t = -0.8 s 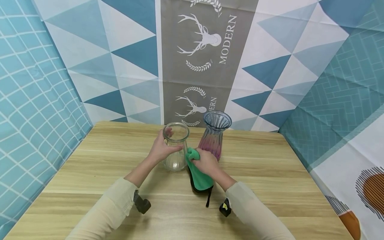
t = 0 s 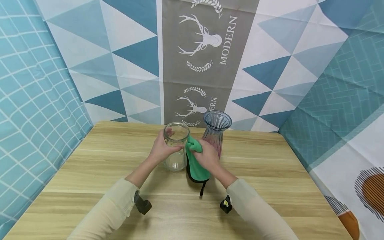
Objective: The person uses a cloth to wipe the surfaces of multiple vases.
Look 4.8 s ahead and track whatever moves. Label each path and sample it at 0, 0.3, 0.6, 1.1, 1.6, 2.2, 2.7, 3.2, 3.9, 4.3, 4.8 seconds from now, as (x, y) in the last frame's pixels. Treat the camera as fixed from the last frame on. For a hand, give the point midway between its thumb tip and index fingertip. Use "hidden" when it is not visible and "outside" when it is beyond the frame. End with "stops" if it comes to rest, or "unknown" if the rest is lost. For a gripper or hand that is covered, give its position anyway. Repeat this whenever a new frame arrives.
green cloth with black trim: (196, 163) (196, 162) (196, 163) (198, 167) (199, 172) (199, 168) (197, 163) (196, 161) (198, 165) (198, 168) (200, 171)
right hand: (187, 145) (187, 143) (186, 144) (187, 150) (187, 157) (189, 152) (189, 145) (188, 141) (187, 147) (187, 152) (187, 154)

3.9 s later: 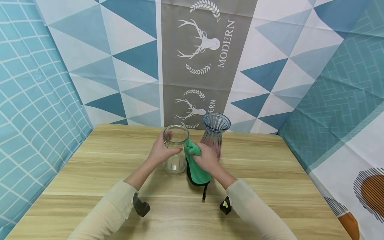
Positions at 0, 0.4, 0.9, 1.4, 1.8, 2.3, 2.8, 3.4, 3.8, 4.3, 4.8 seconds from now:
green cloth with black trim: (197, 167) (197, 170) (199, 173) (198, 172) (197, 165) (196, 163) (197, 167) (199, 174) (200, 177) (198, 170) (197, 164)
right hand: (186, 149) (187, 153) (187, 156) (187, 155) (187, 147) (187, 144) (185, 150) (186, 158) (187, 161) (187, 152) (187, 146)

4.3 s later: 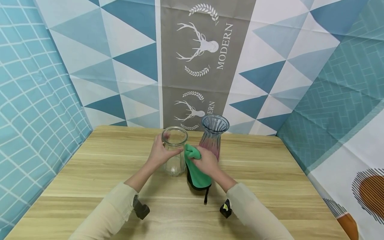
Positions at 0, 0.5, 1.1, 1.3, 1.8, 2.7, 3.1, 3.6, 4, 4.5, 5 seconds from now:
right hand: (186, 153) (186, 147) (184, 149) (184, 151) (186, 159) (185, 150) (185, 147) (185, 155) (185, 162) (186, 153) (184, 147)

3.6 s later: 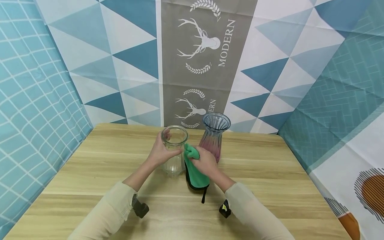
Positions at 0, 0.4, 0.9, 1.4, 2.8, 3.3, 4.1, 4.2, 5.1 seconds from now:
green cloth with black trim: (196, 170) (199, 176) (197, 168) (195, 164) (197, 173) (196, 165) (195, 162) (195, 162) (197, 171)
right hand: (186, 153) (186, 160) (187, 152) (185, 146) (185, 156) (187, 147) (185, 143) (185, 144) (185, 154)

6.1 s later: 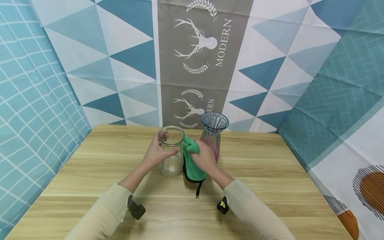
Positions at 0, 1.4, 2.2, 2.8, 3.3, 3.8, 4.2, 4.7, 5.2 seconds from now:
green cloth with black trim: (193, 163) (194, 171) (191, 161) (193, 167) (194, 172) (194, 167) (191, 163) (192, 167) (193, 171)
right hand: (185, 145) (182, 154) (182, 142) (182, 149) (183, 154) (183, 150) (182, 144) (181, 149) (181, 153)

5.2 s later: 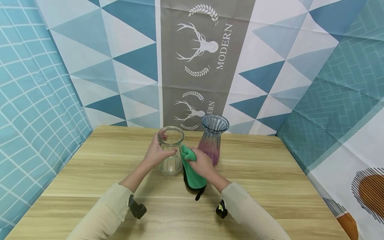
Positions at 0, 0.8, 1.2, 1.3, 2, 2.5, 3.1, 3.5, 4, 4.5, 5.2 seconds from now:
green cloth with black trim: (193, 172) (191, 163) (192, 161) (192, 161) (194, 168) (195, 173) (194, 165) (192, 160) (193, 164) (195, 168) (193, 164)
right hand: (182, 154) (183, 145) (183, 141) (183, 141) (181, 150) (182, 155) (183, 148) (183, 142) (181, 145) (182, 151) (183, 147)

